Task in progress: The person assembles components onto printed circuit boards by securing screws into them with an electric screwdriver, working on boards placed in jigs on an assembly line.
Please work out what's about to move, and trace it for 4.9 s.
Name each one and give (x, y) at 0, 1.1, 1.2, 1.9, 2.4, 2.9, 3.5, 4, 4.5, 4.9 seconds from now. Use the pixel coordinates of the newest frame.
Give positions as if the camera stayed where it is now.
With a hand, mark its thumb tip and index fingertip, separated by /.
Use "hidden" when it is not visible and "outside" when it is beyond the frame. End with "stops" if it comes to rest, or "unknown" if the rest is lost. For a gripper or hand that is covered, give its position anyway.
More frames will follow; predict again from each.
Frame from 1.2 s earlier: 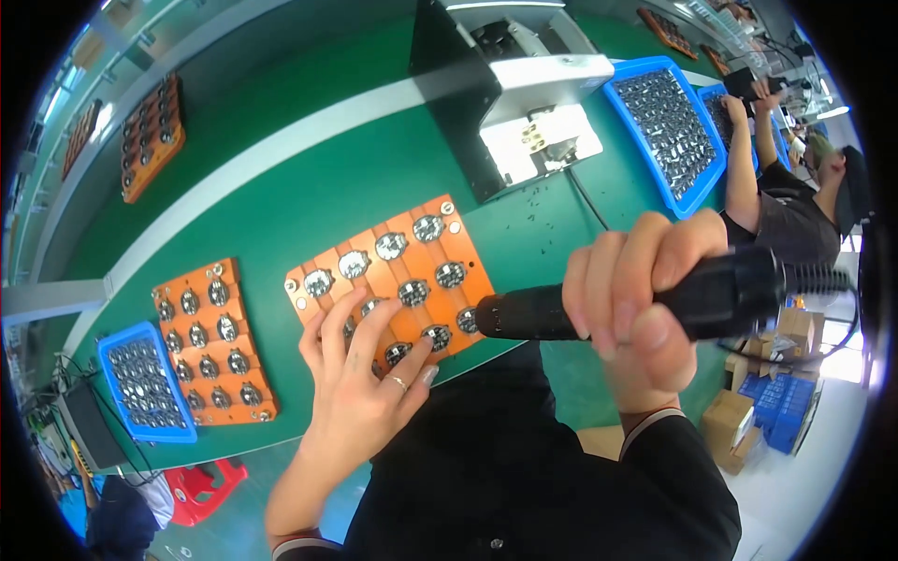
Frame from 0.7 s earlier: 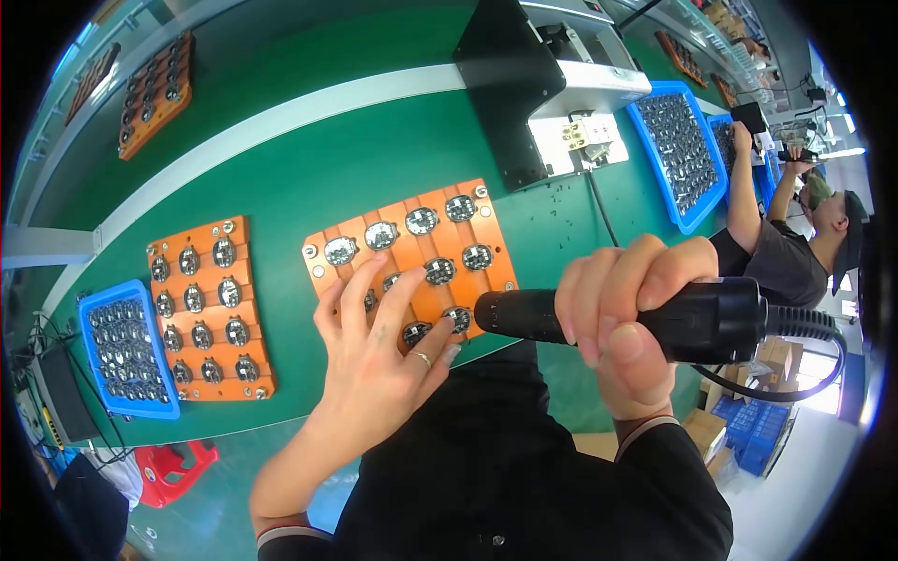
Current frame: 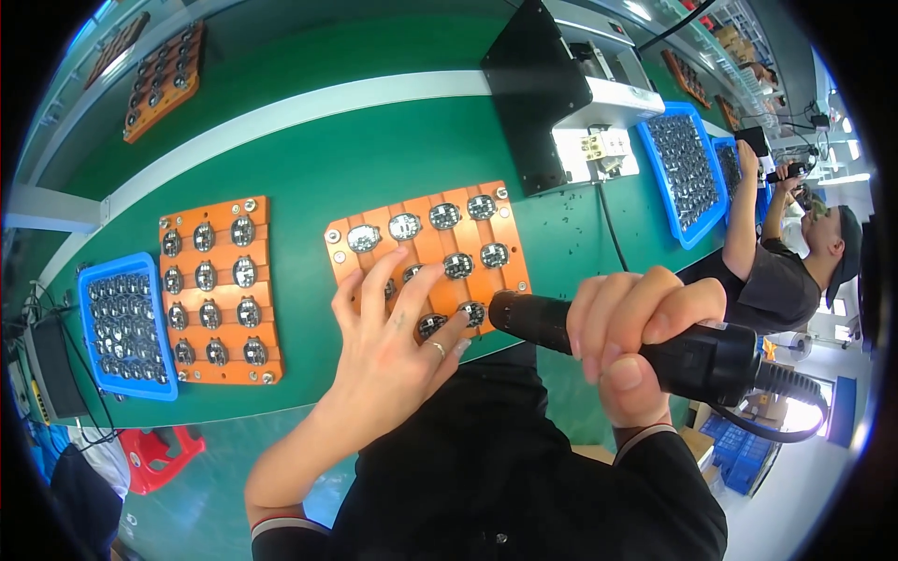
black electric screwdriver: (638, 345) (692, 316) (747, 273) (758, 192) (737, 203) (651, 325) (627, 342) (606, 376) (728, 312) (761, 255)
left hand: (451, 347)/(456, 324) (447, 346)/(454, 322) (453, 351)/(455, 326) (439, 351)/(442, 326) (437, 347)/(447, 322) (440, 348)/(447, 320) (439, 348)/(451, 321) (441, 350)/(454, 323) (432, 319)/(433, 273) (391, 274)/(381, 236)
right hand: (596, 372)/(668, 324) (664, 345)/(709, 295) (789, 282)/(794, 260) (748, 163)/(767, 158) (751, 173)/(753, 173) (652, 357)/(694, 297) (599, 365)/(658, 314) (535, 412)/(594, 396) (769, 352)/(780, 305) (798, 275)/(799, 240)

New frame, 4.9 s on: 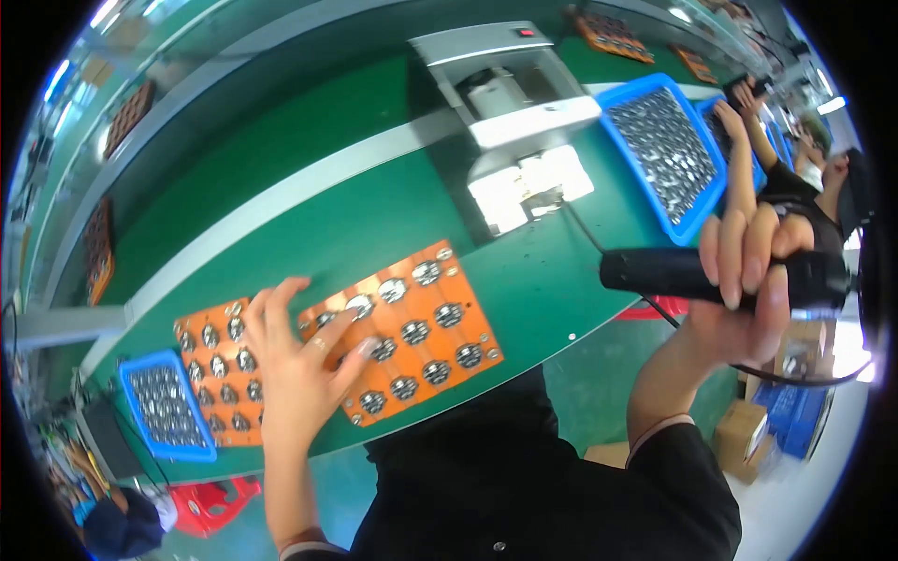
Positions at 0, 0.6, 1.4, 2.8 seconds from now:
black electric screwdriver: (727, 275) (722, 164) (601, 205) (323, 299)
left hand: (359, 347)/(342, 318) (339, 348)/(335, 323) (354, 342)/(348, 319) (358, 349)/(353, 323)
right hand: (780, 295)/(782, 242) (708, 149)/(729, 114) (659, 157)/(657, 123) (311, 316)/(343, 245)

